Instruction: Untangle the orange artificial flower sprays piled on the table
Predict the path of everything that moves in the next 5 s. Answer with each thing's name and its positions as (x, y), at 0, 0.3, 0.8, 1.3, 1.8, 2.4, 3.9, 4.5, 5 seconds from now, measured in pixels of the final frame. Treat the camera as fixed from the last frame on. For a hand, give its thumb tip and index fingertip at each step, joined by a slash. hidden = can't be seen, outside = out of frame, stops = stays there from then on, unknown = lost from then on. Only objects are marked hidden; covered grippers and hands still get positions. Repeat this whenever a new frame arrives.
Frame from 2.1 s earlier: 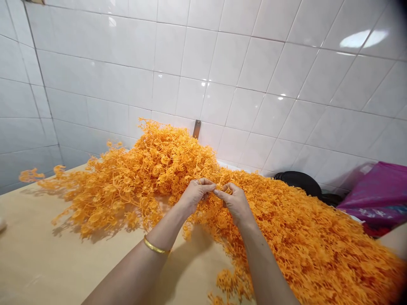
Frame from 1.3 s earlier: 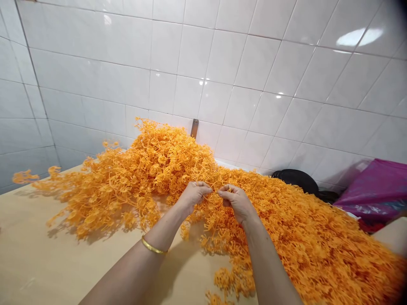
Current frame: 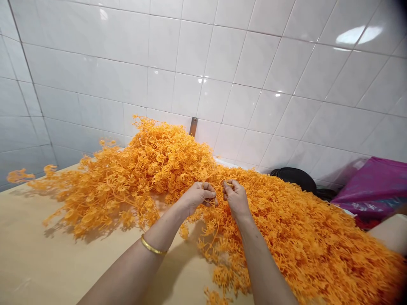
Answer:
orange artificial flower spray: (215, 208) (208, 213) (197, 204) (196, 197) (204, 193) (212, 192) (211, 193) (216, 192) (203, 188)
left hand: (219, 194)/(215, 194) (220, 194)/(216, 194) (219, 190)/(214, 189) (206, 178)/(201, 179) (211, 180)/(207, 180) (215, 187)/(210, 188) (214, 189)/(211, 191) (219, 192)/(211, 197) (214, 185)/(211, 187)
right hand: (222, 181)/(224, 187) (224, 179)/(226, 185) (243, 175)/(241, 183) (229, 182)/(232, 182) (207, 192)/(209, 195) (217, 186)/(217, 185) (214, 186)/(217, 187) (230, 178)/(230, 189) (251, 174)/(246, 186)

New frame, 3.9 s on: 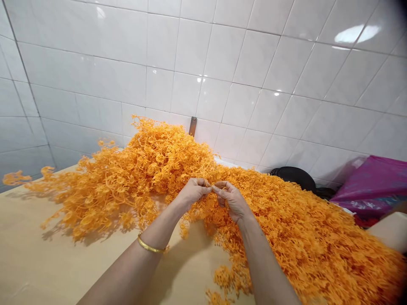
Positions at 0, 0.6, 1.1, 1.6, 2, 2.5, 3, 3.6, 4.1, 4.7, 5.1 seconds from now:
orange artificial flower spray: (212, 193) (216, 193) (204, 189) (199, 186) (199, 184) (208, 180) (213, 182) (215, 182) (214, 186) (216, 190) (216, 193)
left hand: (215, 190)/(211, 191) (220, 192)/(212, 197) (215, 186)/(212, 187) (203, 174)/(205, 176) (199, 170)/(201, 170) (208, 175)/(210, 177) (233, 210)/(221, 215) (215, 186)/(214, 186) (220, 192)/(216, 193) (223, 187)/(215, 196) (222, 187)/(222, 195)
right hand: (215, 187)/(217, 187) (230, 178)/(230, 189) (251, 174)/(247, 186) (232, 182)/(231, 182) (217, 188)/(221, 196) (216, 179)/(215, 188) (243, 175)/(243, 182) (224, 184)/(222, 187) (216, 183)/(219, 188) (222, 181)/(224, 193) unknown

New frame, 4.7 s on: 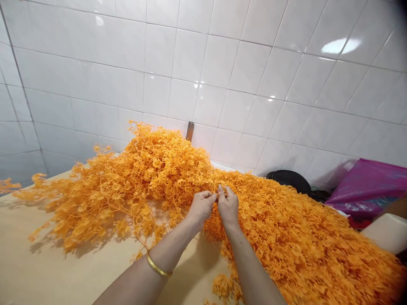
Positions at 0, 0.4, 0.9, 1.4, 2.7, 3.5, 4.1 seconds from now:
orange artificial flower spray: (214, 195) (213, 198) (212, 200) (211, 193) (211, 196) (209, 191) (208, 187)
left hand: (220, 193)/(213, 201) (220, 193)/(219, 200) (215, 197)/(215, 202) (213, 193)/(206, 201) (215, 193)/(203, 200) (214, 189)/(202, 197) (211, 184)/(203, 192)

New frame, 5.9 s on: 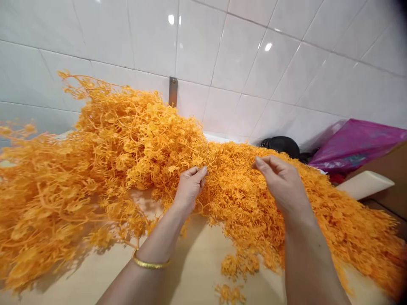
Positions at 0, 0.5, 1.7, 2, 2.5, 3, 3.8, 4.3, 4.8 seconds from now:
orange artificial flower spray: (203, 176) (213, 170) (224, 160) (221, 172) (221, 178) (225, 192) (249, 207) (400, 301) hidden
left hand: (209, 167)/(208, 177) (216, 161)/(218, 173) (205, 147)/(207, 166) (228, 168)/(228, 171) (226, 179)/(224, 182) (227, 203)/(234, 201) (264, 211)/(263, 212) outside outside
right hand: (257, 160)/(254, 170) (247, 176)/(244, 179) (280, 153)/(270, 160) (261, 159)/(252, 168) (234, 178)/(237, 185) (243, 186)/(238, 180) unknown

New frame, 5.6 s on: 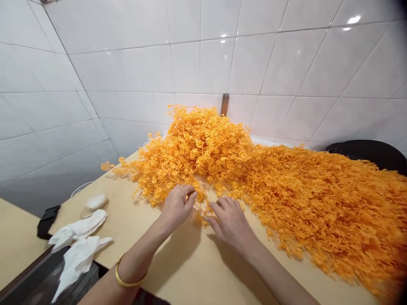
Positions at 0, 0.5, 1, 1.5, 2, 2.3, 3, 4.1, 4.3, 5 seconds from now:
orange artificial flower spray: hidden hidden hidden (201, 178) (224, 170) (227, 169) (247, 167) outside (366, 176) (264, 227)
left hand: (196, 192)/(196, 199) (197, 193)/(196, 202) (175, 183)/(176, 179) (170, 183)/(168, 173) (164, 182)/(169, 175) (161, 182)/(166, 175) outside/(280, 304) (203, 180)/(202, 181) (255, 244)/(256, 238) (254, 197)/(256, 195)
right hand: (207, 217)/(211, 216) (251, 188)/(253, 196) (204, 185)/(203, 186) (223, 178)/(220, 184) (264, 168)/(269, 180) (291, 171)/(288, 175) (297, 168)/(298, 178) outside outside (300, 234)/(288, 230)

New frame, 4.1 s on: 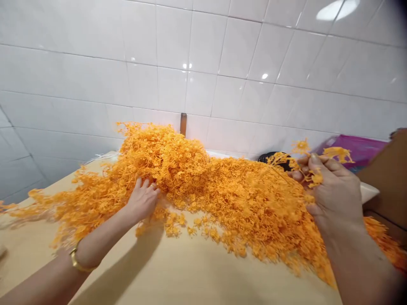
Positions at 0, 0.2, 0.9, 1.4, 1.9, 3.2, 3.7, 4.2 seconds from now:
orange artificial flower spray: (280, 180) (262, 179) (214, 234) (213, 241) (211, 242) stops
left hand: (160, 197)/(160, 198) (200, 252)/(203, 247) (205, 206)/(208, 204) (207, 218)/(207, 215) (208, 220)/(209, 219) (209, 217)/(205, 218) (209, 214)/(206, 219) (202, 204)/(207, 217)
right hand: (309, 155)/(307, 162) (301, 160)/(295, 164) (236, 232)/(229, 231) (206, 202)/(208, 205) (231, 190)/(232, 199) (217, 205)/(214, 204) (236, 196)/(234, 195) (207, 216)/(207, 211)

